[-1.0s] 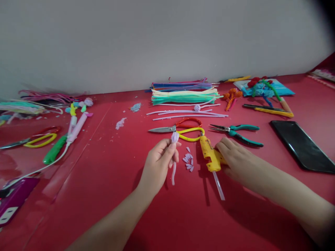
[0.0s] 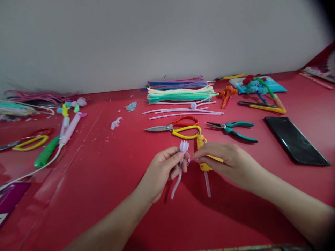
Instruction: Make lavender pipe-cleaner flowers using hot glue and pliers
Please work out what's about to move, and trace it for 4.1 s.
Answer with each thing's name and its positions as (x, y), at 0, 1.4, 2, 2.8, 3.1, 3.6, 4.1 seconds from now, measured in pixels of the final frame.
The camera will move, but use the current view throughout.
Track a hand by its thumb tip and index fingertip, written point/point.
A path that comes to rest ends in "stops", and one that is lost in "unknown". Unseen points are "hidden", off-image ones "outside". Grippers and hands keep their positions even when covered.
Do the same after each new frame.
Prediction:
lavender pipe-cleaner flower with stem: (184, 149) (195, 159) stops
left hand: (184, 152)/(189, 160) (195, 162)/(202, 169) (193, 160)/(198, 169) (193, 161)/(197, 170) (194, 161)/(198, 170) (194, 160)/(197, 172) (196, 163)/(197, 165)
right hand: (202, 159)/(194, 162) (203, 156)/(202, 157) (204, 160)/(200, 155) (204, 160)/(200, 156) (203, 159)/(200, 156) (204, 160)/(200, 156) (205, 162)/(197, 153)

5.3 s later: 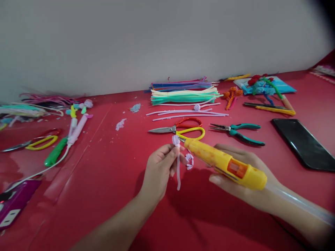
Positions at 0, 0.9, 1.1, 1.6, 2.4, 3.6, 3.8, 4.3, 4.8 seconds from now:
yellow hot glue gun: (225, 164) (224, 166) (224, 166) (218, 158) (212, 151) (210, 157) stops
lavender pipe-cleaner flower with stem: (176, 144) (177, 143) (177, 143) (177, 143) (173, 142) (192, 153) (194, 155) (197, 159) (197, 158)
left hand: (180, 148)/(182, 155) (179, 148)/(182, 158) (179, 148)/(182, 159) (179, 148)/(182, 158) (175, 145)/(178, 151) (193, 157)/(194, 165) (195, 159)/(196, 166) (198, 164)/(202, 169) (198, 162)/(200, 170)

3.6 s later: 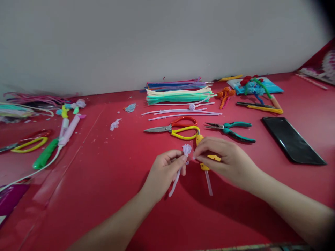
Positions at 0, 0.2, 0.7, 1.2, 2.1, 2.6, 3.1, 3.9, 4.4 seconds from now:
lavender pipe-cleaner flower with stem: (186, 151) (189, 153) (192, 157) (192, 156) (192, 155) (193, 156) (193, 156) (192, 155) (181, 146)
left hand: (188, 155)/(189, 163) (190, 157)/(191, 164) (193, 162)/(197, 166) (193, 160)/(194, 167) (192, 160)/(194, 166) (194, 161)/(197, 165) (193, 162)/(198, 165) (193, 161)/(193, 168) (181, 150)/(188, 156)
right hand: (201, 156)/(196, 160) (200, 156)/(196, 158) (202, 157)/(198, 161) (202, 154)/(200, 155) (204, 160)/(200, 156) (203, 160)/(200, 158) (204, 160)/(199, 159) (207, 157)/(202, 154) (227, 162)/(216, 161)

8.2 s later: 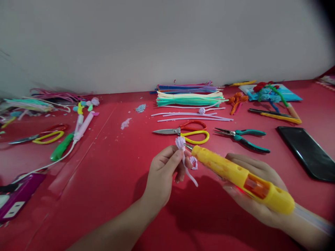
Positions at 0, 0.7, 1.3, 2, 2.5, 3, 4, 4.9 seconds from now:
yellow hot glue gun: (241, 177) (237, 177) (236, 177) (235, 177) (233, 174) (213, 155) (218, 150) (218, 150)
lavender pipe-cleaner flower with stem: (181, 146) (182, 145) (182, 145) (182, 145) (179, 144) (178, 142) (195, 155) (203, 162)
left hand: (182, 151)/(186, 161) (183, 151)/(188, 162) (183, 150)/(188, 162) (183, 151)/(187, 162) (180, 149)/(186, 156) (180, 148)/(184, 154) (197, 159)/(199, 169) (203, 167)/(203, 178)
right hand: (223, 182)/(230, 188) (221, 184)/(230, 188) (221, 181)/(229, 185) (221, 182)/(227, 185) (220, 175)/(225, 175) (234, 165)/(221, 155) (215, 160)/(206, 160) (218, 165)/(215, 164)

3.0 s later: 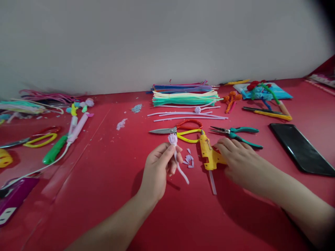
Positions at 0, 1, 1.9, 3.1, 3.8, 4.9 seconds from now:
lavender pipe-cleaner flower with stem: (173, 142) (191, 153) (198, 160) (198, 161) (197, 159) (192, 155)
left hand: (175, 147)/(179, 153) (192, 157)/(194, 168) (198, 166)/(199, 176) (198, 166)/(200, 176) (193, 165)/(196, 175) (188, 163)/(194, 170)
right hand: (229, 162)/(216, 153) (209, 158)/(201, 158) (212, 163)/(209, 161) (209, 164)/(205, 160) (217, 168)/(214, 164) (223, 156)/(220, 153)

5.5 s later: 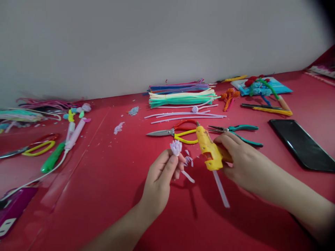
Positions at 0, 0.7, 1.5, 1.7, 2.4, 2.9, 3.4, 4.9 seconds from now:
yellow hot glue gun: (210, 150) (254, 186) (258, 193) (259, 209) (229, 192) (227, 190) stops
lavender pipe-cleaner flower with stem: (176, 149) (183, 167) (184, 174) (177, 165) (172, 147) stops
left hand: (175, 156)/(182, 163) (178, 170)/(188, 170) (179, 179)/(190, 171) (172, 166)/(183, 168) (171, 156)/(179, 164) stops
right hand: (224, 161)/(213, 149) (229, 178)/(223, 172) (235, 183)/(229, 179) (238, 193)/(227, 189) (214, 190)/(218, 191) (213, 187)/(217, 188) (214, 187)/(222, 191) (214, 183)/(223, 191)

